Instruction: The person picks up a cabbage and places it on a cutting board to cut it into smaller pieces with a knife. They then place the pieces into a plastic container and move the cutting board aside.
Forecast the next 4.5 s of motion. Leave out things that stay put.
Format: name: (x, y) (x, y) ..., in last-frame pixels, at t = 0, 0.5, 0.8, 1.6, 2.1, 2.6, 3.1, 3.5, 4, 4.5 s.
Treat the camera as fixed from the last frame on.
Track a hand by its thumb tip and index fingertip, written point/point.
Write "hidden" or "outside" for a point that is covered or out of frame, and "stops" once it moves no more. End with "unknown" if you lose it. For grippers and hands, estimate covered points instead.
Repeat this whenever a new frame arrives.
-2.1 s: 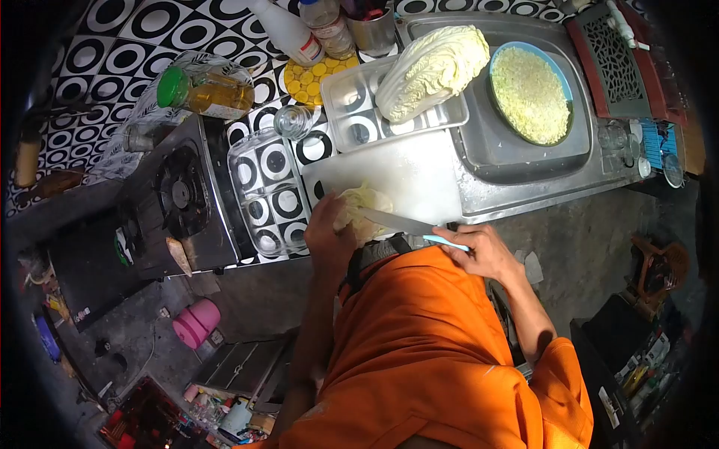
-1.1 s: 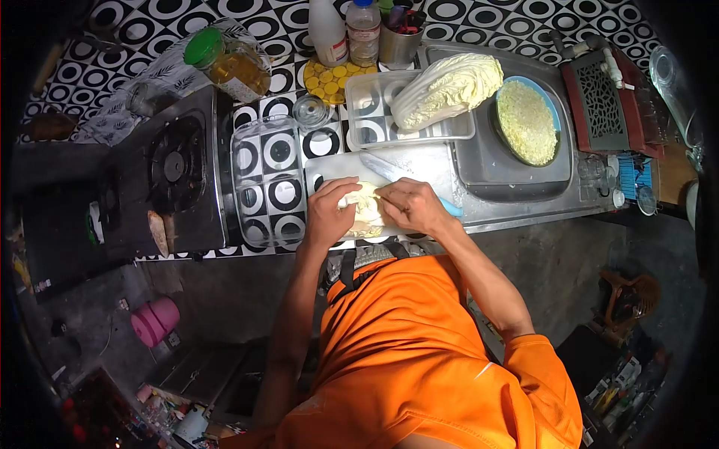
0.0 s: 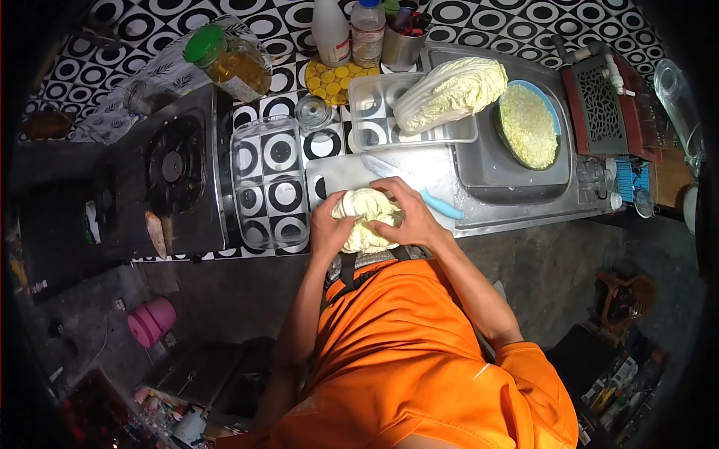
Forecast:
kitchen knife with light blue handle: (413, 189) (413, 189) (413, 189) (413, 189) (413, 189) (412, 188) (429, 197) (433, 213) (434, 202) (432, 226)
small cut head of napa cabbage: (366, 220) (365, 240) (364, 241) (361, 209) (372, 206) (377, 203) (368, 206) stops
loose cabbage leaf: hidden (307, 175) (263, 171) (257, 161) stops
left hand: (354, 213)/(347, 191) (291, 184)/(295, 185) (257, 183)/(270, 187) (368, 214)/(330, 183) (368, 203)/(344, 179) (377, 211)/(354, 199) (358, 218)/(336, 199) (352, 219)/(329, 199) (367, 219)/(348, 207) (367, 215)/(334, 170)
right hand: (373, 221)/(376, 189) (372, 240)/(374, 209) (371, 238)/(371, 217) (378, 195)/(380, 189) (406, 191)/(397, 222) (434, 213)/(438, 194) (450, 227)/(454, 214) (434, 242)/(435, 242) (436, 234)/(436, 238) (454, 241)/(445, 236)

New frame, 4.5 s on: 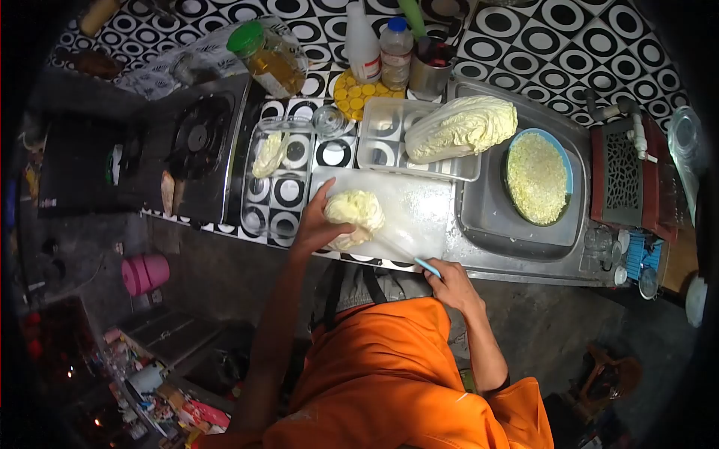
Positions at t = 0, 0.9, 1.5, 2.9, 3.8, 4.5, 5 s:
kitchen knife with light blue handle: (407, 254) (374, 211) (368, 225) (378, 281) (382, 283) (405, 281) (420, 273)
small cut head of napa cabbage: (354, 218) (352, 217) (348, 227) (369, 215) stops
left hand: (352, 228)/(334, 179) (342, 235)/(351, 197) (343, 251)/(334, 204) (336, 227)/(333, 210) (340, 232)/(340, 229) (355, 237)/(353, 241) (357, 241)/(353, 241)
right hand: (430, 275)/(424, 268) (374, 237)/(381, 220) (380, 252)/(376, 238) (388, 304)/(398, 302) (391, 306)/(401, 302) (418, 302)/(427, 296) (436, 288)/(444, 278)

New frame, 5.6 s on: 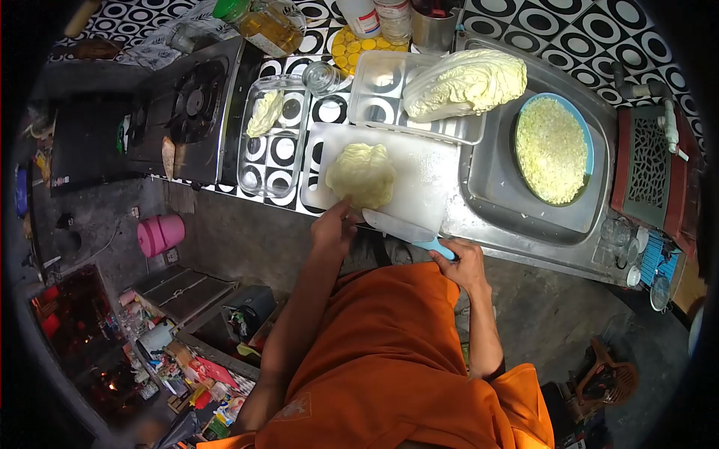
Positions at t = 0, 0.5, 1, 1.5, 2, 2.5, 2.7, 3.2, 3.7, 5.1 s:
kitchen knife with light blue handle: (415, 233) (407, 238) (398, 229) (390, 229) (374, 246) (366, 250) (367, 250) (386, 247) (389, 246) (431, 226)
small cut head of napa cabbage: (361, 176) (362, 176) (362, 174) (362, 175) (364, 173) (361, 175) (360, 177) (359, 181) (361, 181) (387, 183)
left hand: (347, 199)/(346, 202) (352, 194)/(347, 197) (354, 193)/(353, 189) (348, 197)/(346, 191) (353, 203)/(339, 164) (346, 194)/(343, 155) (344, 184)/(352, 172) (347, 178)/(349, 174) (348, 178)/(350, 175) (386, 177)/(388, 170)
right hand: (432, 253)/(442, 240) (428, 256)/(435, 244) (415, 248)/(424, 236) (396, 252)/(408, 242) (365, 276)/(381, 281) (353, 276)/(368, 284) (354, 276)/(370, 282) (372, 275)/(384, 280) (382, 273)/(392, 275) (436, 250)/(439, 254)

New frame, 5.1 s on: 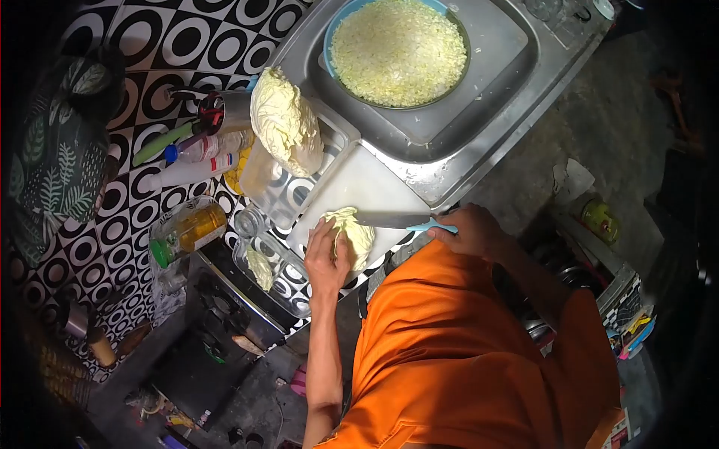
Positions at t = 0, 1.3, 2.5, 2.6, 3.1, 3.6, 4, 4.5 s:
kitchen knife with light blue handle: (409, 221) (421, 233) (337, 226) (339, 230) (339, 236) (336, 247) (340, 256) (319, 285)
small cut head of napa cabbage: (347, 237) (359, 249) (331, 277) (333, 275) (333, 278) (339, 273) (334, 287) (318, 302)
left hand: (340, 235)/(338, 228) (373, 245)/(351, 218) (347, 281)/(313, 258) (343, 281)/(312, 257) (300, 279)/(315, 239) (320, 254)/(321, 237) (309, 285)/(318, 257) (277, 304)/(297, 260)
right hand: (433, 233)/(442, 228) (448, 247)/(455, 239) (340, 271)/(351, 265) (352, 269)/(358, 266) (339, 283)/(352, 275) (342, 290)/(358, 285) (350, 286)/(355, 297) (334, 314)/(333, 299)

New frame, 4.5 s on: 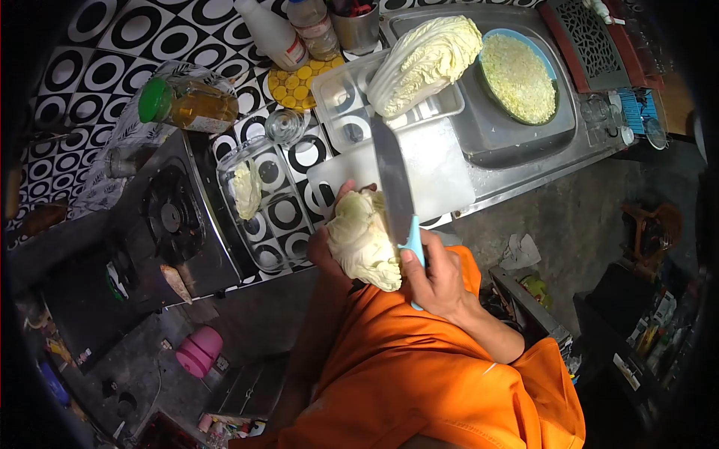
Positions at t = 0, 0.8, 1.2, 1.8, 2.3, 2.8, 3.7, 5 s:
kitchen knife with light blue handle: (401, 213) (433, 277) (450, 287) (449, 280) (433, 275) (440, 282) (440, 287) (448, 285)
small cut head of napa cabbage: (365, 239) (346, 236) (361, 252) (370, 263) (363, 260) (362, 260) (372, 265) (369, 258)
left hand: (308, 225)/(356, 184) (323, 270)/(330, 188) (350, 286)/(360, 216) (349, 282)/(368, 227) (331, 271)/(350, 220) (327, 276)/(356, 225) (352, 287)/(375, 231) (342, 277)/(370, 221)
right hand: (408, 252)/(407, 235) (471, 303)/(451, 261) (497, 319)/(464, 273) (502, 299)/(456, 265) (479, 294)/(437, 258) (498, 304)/(444, 270) (501, 312)/(440, 272) (505, 308)/(451, 274)

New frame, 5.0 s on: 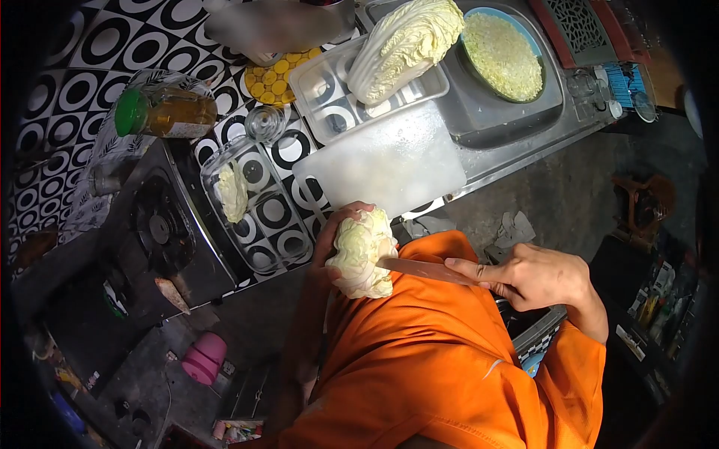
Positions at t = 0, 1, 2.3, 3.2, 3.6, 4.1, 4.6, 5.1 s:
kitchen knife with light blue handle: (447, 273) (438, 255) (434, 270) (418, 226) (430, 177) (352, 171) stops
small cut head of napa cabbage: (363, 253) (357, 248) (368, 252) (351, 229) (363, 190) (345, 198) (336, 202) (334, 202)
left hand: (337, 275)/(361, 214) (318, 262)/(352, 208) (337, 270)/(369, 215) (330, 233)/(344, 184) (345, 191)/(341, 155) (341, 201)/(316, 184) (331, 203)/(315, 187) (327, 200)/(309, 183)
right hand: (506, 292)/(449, 263) (474, 260)/(438, 244) (495, 282)/(440, 258) (439, 236)/(425, 215) (449, 196)/(450, 179) (355, 205)/(377, 181) (345, 207)/(373, 182) (342, 209)/(374, 190)

